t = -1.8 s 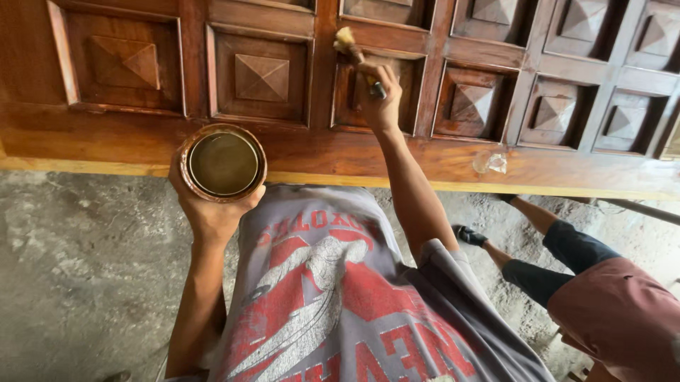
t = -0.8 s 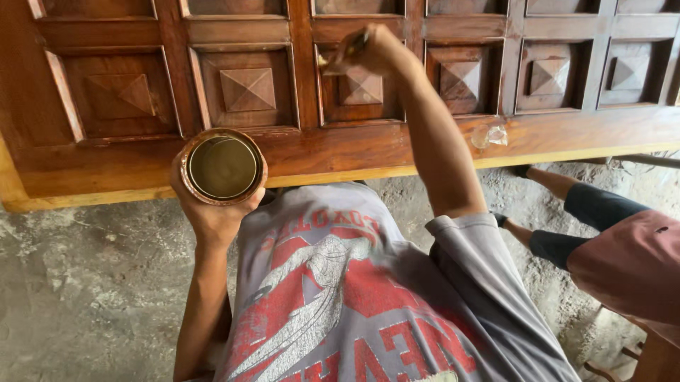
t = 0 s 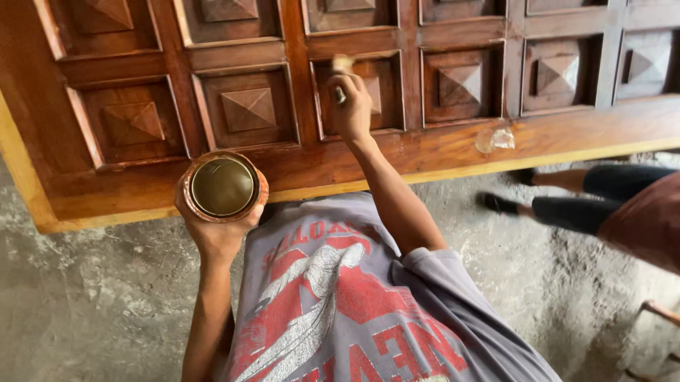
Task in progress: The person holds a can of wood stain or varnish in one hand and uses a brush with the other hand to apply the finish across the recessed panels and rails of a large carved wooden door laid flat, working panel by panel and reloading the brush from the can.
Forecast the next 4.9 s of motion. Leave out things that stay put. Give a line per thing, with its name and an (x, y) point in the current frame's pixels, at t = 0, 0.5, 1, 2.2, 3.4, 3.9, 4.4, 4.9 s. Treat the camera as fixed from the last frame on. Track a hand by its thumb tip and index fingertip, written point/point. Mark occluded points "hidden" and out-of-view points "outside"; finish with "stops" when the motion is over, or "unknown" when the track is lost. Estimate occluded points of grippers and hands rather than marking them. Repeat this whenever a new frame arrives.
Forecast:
open orange varnish can: (222, 187) (229, 188) (225, 196) (231, 195) (241, 191) (242, 193) (233, 197) (243, 191)
paintbrush with yellow and black handle: (341, 79) (327, 79) (404, 42) (406, 81) (365, 118) (355, 89) (379, 102) (350, 118)
left hand: (263, 197)/(202, 171) (266, 204)/(202, 171) (263, 208)/(196, 185) (269, 213)/(196, 187) (275, 209)/(205, 179) (276, 210)/(208, 180) (271, 214)/(198, 188) (278, 210)/(210, 181)
right hand: (330, 90)/(328, 83) (340, 94)/(334, 80) (390, 42)/(394, 40) (403, 85)/(403, 84) (370, 116)/(370, 112) (351, 88)/(352, 88) (375, 106)/(371, 102) (354, 113)/(359, 112)

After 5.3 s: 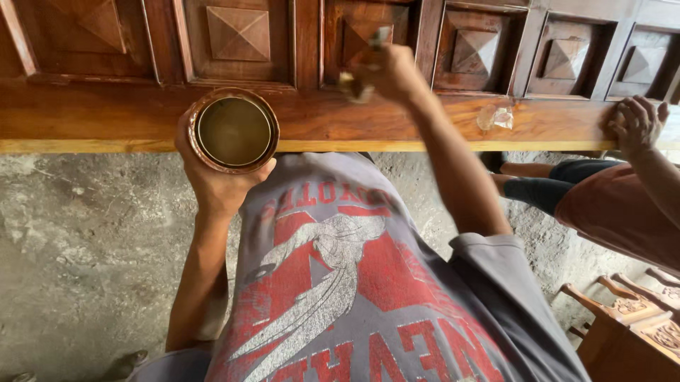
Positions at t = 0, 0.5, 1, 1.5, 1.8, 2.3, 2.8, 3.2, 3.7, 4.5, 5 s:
open orange varnish can: (234, 132) (228, 133) (231, 131) (246, 107) (289, 89) (319, 88) (320, 90) (304, 77) (256, 139) (229, 143) (233, 145)
paintbrush with yellow and black handle: (364, 67) (407, 20) (413, 12) (332, 61) (398, 36) (337, 65) (341, 71) (409, 42) outside outside outside
left hand: (273, 155)/(195, 113) (269, 159)/(185, 118) (270, 154)/(192, 108) (282, 134)/(210, 75) (309, 123)/(253, 56) (327, 124)/(285, 48) (330, 123)/(287, 51) (330, 104)/(263, 39) (299, 148)/(215, 132) (275, 142)/(186, 134) (279, 154)/(185, 140)
right hand: (356, 68)/(356, 57) (401, 17)/(406, 19) (408, 13)/(409, 17) (322, 62)/(326, 57) (387, 51)/(386, 40) (323, 78)/(331, 64) (329, 82)/(335, 67) (414, 42)/(410, 28) outside outside outside

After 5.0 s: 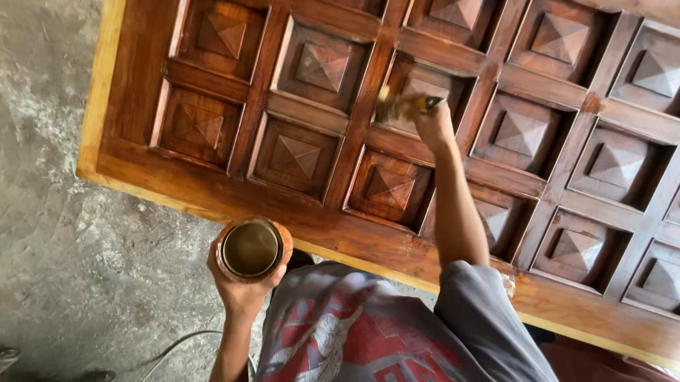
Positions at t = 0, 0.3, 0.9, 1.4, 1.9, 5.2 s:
open orange varnish can: (253, 250) (262, 231) (256, 221) (254, 225) (254, 225) (244, 226)
paintbrush with yellow and black handle: (408, 104) (418, 86) (403, 98) (412, 97) (410, 105) (463, 75)
left hand: (284, 267)/(221, 238) (288, 255)/(234, 216) (281, 247)/(230, 202) (279, 250)/(228, 207) (281, 251)/(229, 207) (271, 249)/(216, 211)
right hand: (407, 101)/(406, 95) (419, 76)/(417, 83) (401, 81)/(402, 92) (411, 90)/(414, 88) (409, 102)/(414, 93) (455, 69)/(456, 65)

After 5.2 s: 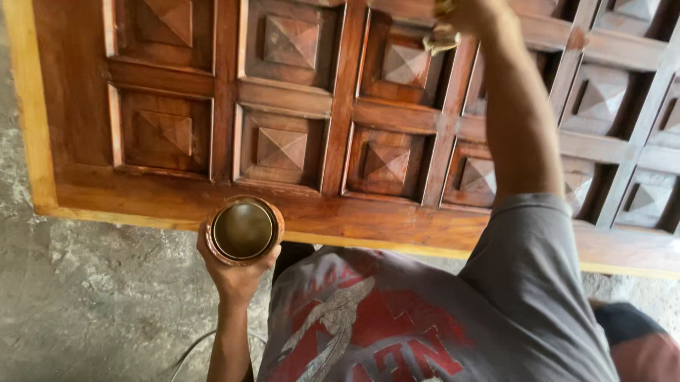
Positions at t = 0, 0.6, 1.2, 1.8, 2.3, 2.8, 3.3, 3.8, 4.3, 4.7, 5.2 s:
paintbrush with yellow and black handle: (443, 23) (378, 42) (421, 36) (444, 28) (419, 43) outside outside (465, 10) (383, 4) (438, 30) (426, 43)
left hand: (278, 248)/(210, 222) (275, 241)/(207, 216) (272, 246)/(200, 223) (276, 248)/(208, 219) (285, 242)/(216, 213) (268, 251)/(196, 226) (279, 246)/(208, 220) (282, 248)/(212, 222) (281, 251)/(209, 226) (276, 252)/(205, 232) (282, 252)/(211, 228)
right hand: (434, 18)/(434, 13) (397, 49)/(381, 38) (425, 40)/(428, 28) (443, 14)/outside (409, 35)/(423, 20) outside outside (448, 7)/(455, 6) outside (432, 26)/(433, 25) (411, 47)/(409, 47)

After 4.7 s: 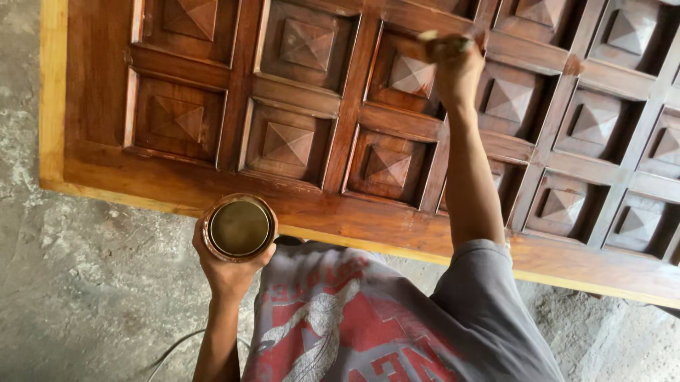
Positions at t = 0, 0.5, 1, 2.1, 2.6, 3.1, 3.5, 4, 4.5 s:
open orange varnish can: (240, 227) (246, 225) (260, 219) (256, 231) (242, 255) (234, 291) (236, 297) (240, 298) (238, 327)
paintbrush with yellow and black handle: (444, 46) (432, 57) (350, 72) (454, 80) (403, 47) (397, 65) (388, 127) (362, 246) (258, 365)
left hand: (273, 243)/(206, 215) (279, 243)/(212, 212) (291, 242)/(229, 205) (290, 247)/(222, 220) (278, 264)/(202, 247) (269, 296)/(196, 294) (272, 304)/(201, 299) (273, 305)/(214, 286) (258, 334)/(202, 319)
right hand: (439, 41)/(440, 41) (418, 60)/(416, 60) (366, 69)/(372, 54) (446, 78)/(446, 84) (400, 49)/(402, 44) (388, 63)/(392, 68) (384, 122)/(386, 125) (360, 251)/(362, 244) (255, 368)/(259, 365)

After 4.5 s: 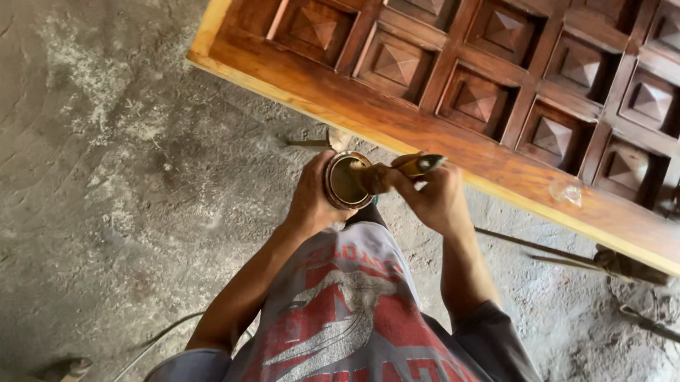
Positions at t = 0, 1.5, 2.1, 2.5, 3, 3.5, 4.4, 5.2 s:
open orange varnish can: (350, 180) (291, 64) (250, 46) (246, 39) (247, 45) (231, 48) (235, 46) (222, 44)
paintbrush with yellow and black handle: (395, 172) (435, 14) (417, 5) (413, 11) (406, 2) outside outside outside
left hand: (357, 204)/(329, 152) (305, 91)/(274, 32) (270, 74)/(228, 17) (268, 69)/(226, 10) (267, 75)/(226, 15) (255, 77)/(208, 22) (257, 75)/(211, 20) (246, 74)/(197, 22)
right hand: (393, 174)/(394, 175) (435, 8)/(436, 12) outside outside outside outside outside outside

